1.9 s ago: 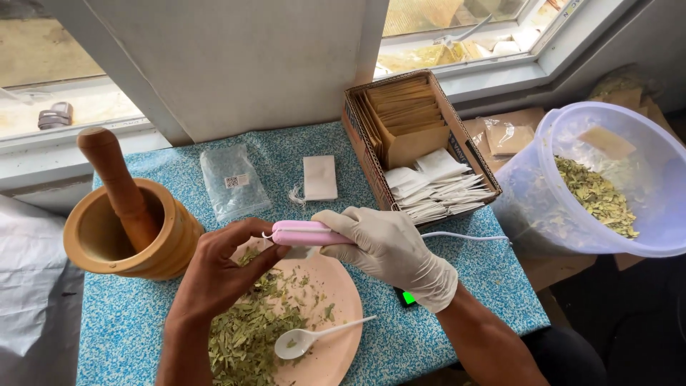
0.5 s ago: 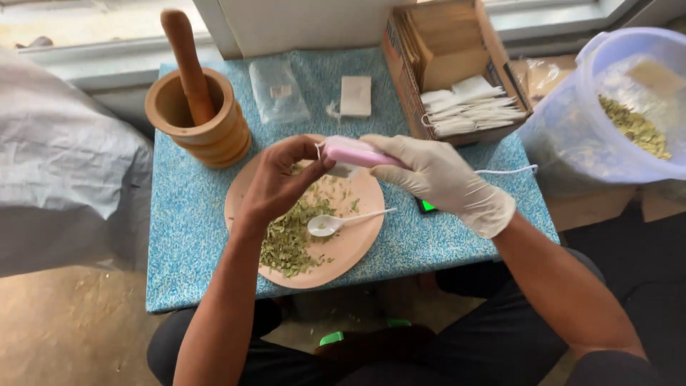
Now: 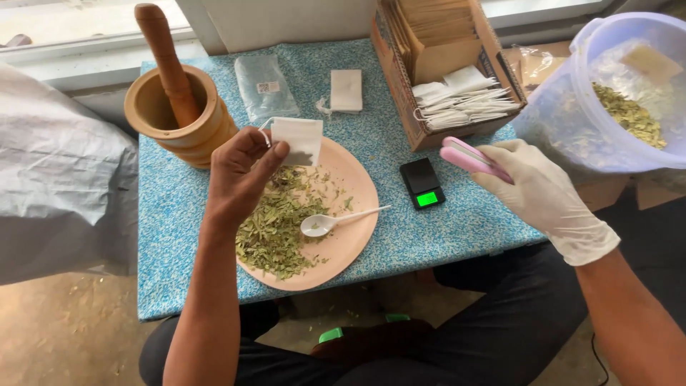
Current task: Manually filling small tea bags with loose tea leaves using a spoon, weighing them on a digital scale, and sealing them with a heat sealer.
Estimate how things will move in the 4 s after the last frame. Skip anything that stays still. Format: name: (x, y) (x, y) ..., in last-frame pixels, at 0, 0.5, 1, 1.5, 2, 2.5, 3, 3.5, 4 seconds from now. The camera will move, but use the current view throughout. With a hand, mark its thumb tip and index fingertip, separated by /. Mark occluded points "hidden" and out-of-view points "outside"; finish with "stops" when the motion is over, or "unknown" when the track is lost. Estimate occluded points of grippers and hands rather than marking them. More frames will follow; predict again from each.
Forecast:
pink heat sealer: (488, 165) (484, 179) stops
white tea bag: (297, 142) (302, 143) (331, 174) (331, 199) (335, 183) (444, 56) (424, 91) (425, 94) (432, 94)
left hand: (285, 147)/(271, 159) (290, 148)/(282, 157) (316, 178)/(314, 182) (321, 202)/(322, 200) (329, 191)/(327, 186) (271, 180)/(279, 164) (259, 184)/(266, 169) stops
right hand: (478, 178)/(475, 154) (473, 192)/(493, 184) (465, 185)/(459, 163) (343, 197)/(321, 170) (332, 185)/(330, 177) (457, 35)/(457, 36) (425, 83)/(422, 85) (416, 88)/(438, 103) (430, 83)/(453, 98)

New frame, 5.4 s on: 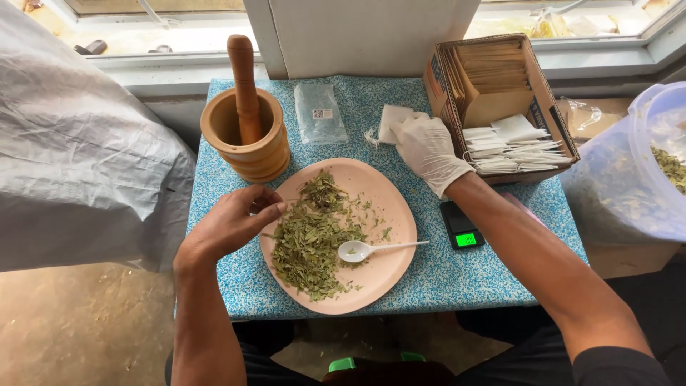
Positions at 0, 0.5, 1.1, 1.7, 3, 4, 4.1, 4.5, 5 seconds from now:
white tea bag: (397, 121) (393, 121) (383, 112) (383, 204) (378, 221) (384, 223) (384, 222) (389, 233) (379, 221)
left hand: (287, 208)/(282, 203) (288, 207)/(285, 202) (330, 191)/(324, 193) (380, 195)/(377, 199) (380, 198)/(394, 203) (405, 245)/(405, 210) (404, 243)/(403, 209) (412, 259)/(412, 222) (403, 242)/(409, 211)
right hand: (398, 145)/(399, 131) (402, 124)/(401, 121) (396, 105)/(392, 61) (388, 200)/(395, 149) (402, 209)/(399, 203) (417, 219)/(410, 221) (418, 217)/(406, 216) (399, 234)/(395, 238) (412, 223)/(394, 228)

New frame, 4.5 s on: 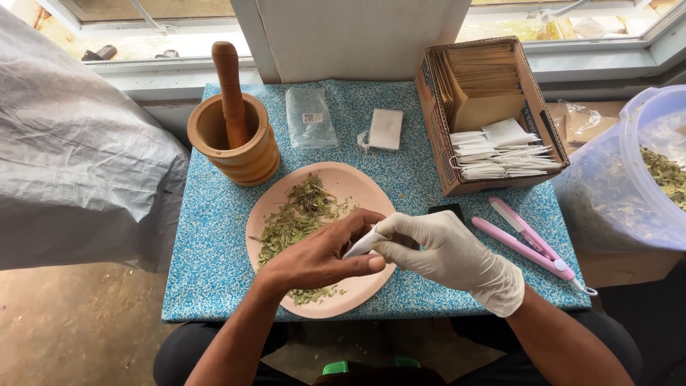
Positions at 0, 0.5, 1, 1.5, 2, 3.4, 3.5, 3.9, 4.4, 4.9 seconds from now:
white tea bag: (364, 242) (355, 230) (364, 245) (359, 238) (267, 201) (292, 214) (297, 215) (305, 225) (312, 233) (311, 235)
white plastic spoon: (348, 254) (348, 254) (348, 254) (348, 254) (348, 254) (372, 229) (363, 235) (365, 229) (358, 208) (329, 216)
left hand: (384, 269)/(391, 230) (377, 251)/(386, 220) (361, 272)/(375, 213) (359, 260)/(367, 223) (272, 214)/(268, 188) (299, 226)/(288, 204) (303, 227)/(290, 205) (313, 236)/(300, 209) (320, 244)/(311, 213) (321, 244)/(313, 212)
right hand: (375, 243)/(369, 247) (389, 232)/(370, 237) (378, 243)/(371, 247) (378, 245)/(365, 232) (371, 258)/(379, 238) (398, 213)/(405, 229) (385, 218)/(395, 234) (387, 223)/(382, 224) (387, 199)/(379, 198) (359, 195)/(365, 203)

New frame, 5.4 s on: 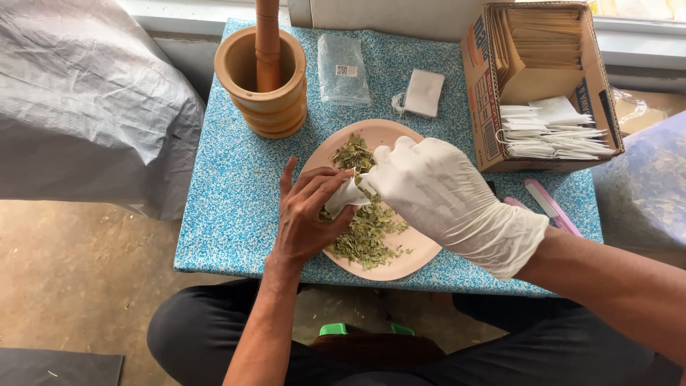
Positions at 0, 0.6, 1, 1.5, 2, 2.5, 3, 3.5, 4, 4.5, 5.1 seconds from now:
white tea bag: (346, 196) (341, 193) (331, 185) (337, 163) (348, 147) (354, 162) (353, 165) (344, 147) (337, 147) (345, 154) (360, 176)
white plastic spoon: (368, 180) (370, 181) (433, 198) (408, 255) (397, 208) (424, 163) (393, 148) (418, 165) (387, 194) (420, 179) (411, 166)
left hand: (354, 206)/(351, 170) (354, 205)/(346, 174) (340, 194)/(329, 165) (344, 174)/(335, 144) (351, 160)/(352, 134) (359, 176)/(362, 141) (361, 179)/(364, 147) (348, 164)/(345, 133) (348, 164)/(344, 129) (352, 174)/(349, 138) (360, 190)/(371, 158)
right hand: (385, 161)/(393, 171) (411, 154)/(408, 175) (465, 192)/(465, 197) (423, 242)/(412, 239) (418, 207)/(407, 201) (448, 167)/(436, 153) (433, 122)/(433, 152) (438, 160)/(438, 163) (402, 189)/(395, 190) (440, 177)/(425, 172) (436, 164)/(424, 157)

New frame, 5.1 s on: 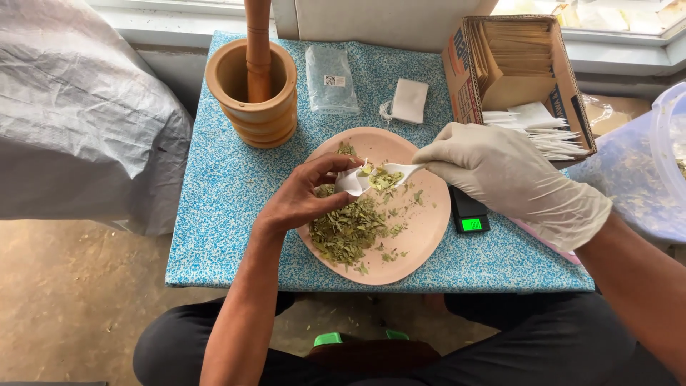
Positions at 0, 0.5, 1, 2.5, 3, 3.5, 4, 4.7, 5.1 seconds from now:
white tea bag: (352, 182) (353, 183) (353, 182) (337, 166) (333, 162) (333, 160) (334, 162) (319, 154) (326, 158)
white plastic spoon: (402, 172) (385, 170) (396, 163) (421, 212) (397, 218) (395, 221) (403, 221) stops
left hand: (353, 196)/(362, 165) (359, 200)/(363, 166) (356, 198)/(360, 165) (338, 185)/(344, 154) (339, 183)/(340, 148) (341, 182)/(341, 148) (341, 182)/(340, 148) (329, 174)/(324, 139) (333, 181)/(328, 146)
right hand: (425, 168)/(413, 163) (431, 154)/(430, 173) (446, 135)/(443, 166) (442, 209)/(435, 203) (410, 218)/(408, 212) (392, 233)/(393, 216) (376, 237)/(382, 228) (395, 180)/(400, 179) (356, 154)/(365, 147)

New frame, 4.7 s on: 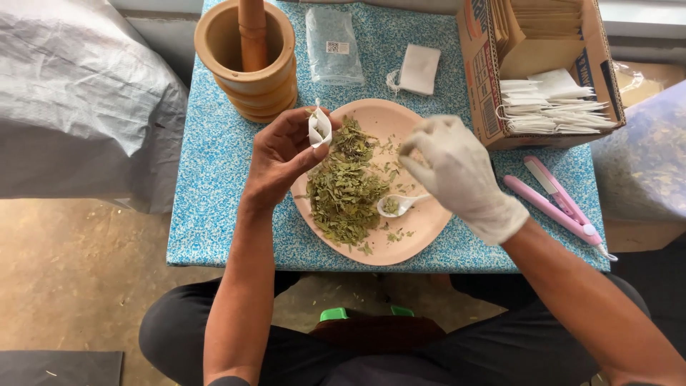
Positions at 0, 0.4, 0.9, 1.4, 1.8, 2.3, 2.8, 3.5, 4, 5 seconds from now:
white tea bag: (319, 129) (327, 134) (330, 136) (341, 146) (352, 156) (352, 164) (341, 143) (347, 145) (353, 156) (349, 152)
white plastic spoon: (406, 202) (406, 202) (406, 202) (409, 200) (423, 165) (387, 157) (426, 147) (395, 187) (431, 165) (434, 136)
left hand: (330, 151)/(324, 113) (335, 159)/(329, 120) (337, 160)/(332, 124) (346, 169)/(343, 131) (351, 171)/(359, 136) (354, 180)/(365, 144) (347, 163)/(344, 119) (355, 168)/(351, 123) (358, 175)/(362, 135) (359, 169)/(359, 127)
right hand: (401, 157)/(407, 155) (360, 128)/(369, 121) (424, 176)/(427, 166) (429, 190)/(428, 186) (445, 161)/(447, 146) (431, 97)/(440, 139) (446, 140)/(452, 126) (409, 180)/(406, 182) (456, 161)/(442, 150) (453, 133)/(454, 121)

